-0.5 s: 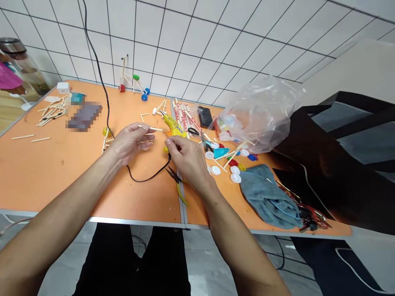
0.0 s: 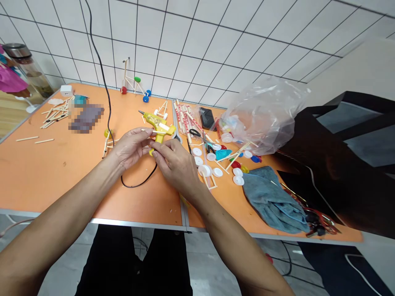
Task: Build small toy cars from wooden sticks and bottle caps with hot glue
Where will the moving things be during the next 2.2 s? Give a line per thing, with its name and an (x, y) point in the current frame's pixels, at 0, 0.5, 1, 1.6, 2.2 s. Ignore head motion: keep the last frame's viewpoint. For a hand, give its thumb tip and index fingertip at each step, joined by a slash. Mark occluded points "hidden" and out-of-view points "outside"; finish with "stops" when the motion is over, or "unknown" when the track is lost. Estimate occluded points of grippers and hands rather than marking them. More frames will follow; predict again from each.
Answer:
short wooden stick: (154, 132) (162, 138) (142, 123) (138, 120) (139, 121)
yellow hot glue gun: (160, 125) (167, 132) (178, 130) (174, 132) (176, 133)
left hand: (158, 128)/(151, 131) (166, 133)/(160, 138) (139, 120)/(142, 124) (134, 119)/(135, 122) (135, 121)/(135, 122)
right hand: (153, 151)/(146, 145) (148, 147)/(158, 139) (164, 140)/(164, 138) (170, 131)/(158, 145) (173, 132)/(166, 147)

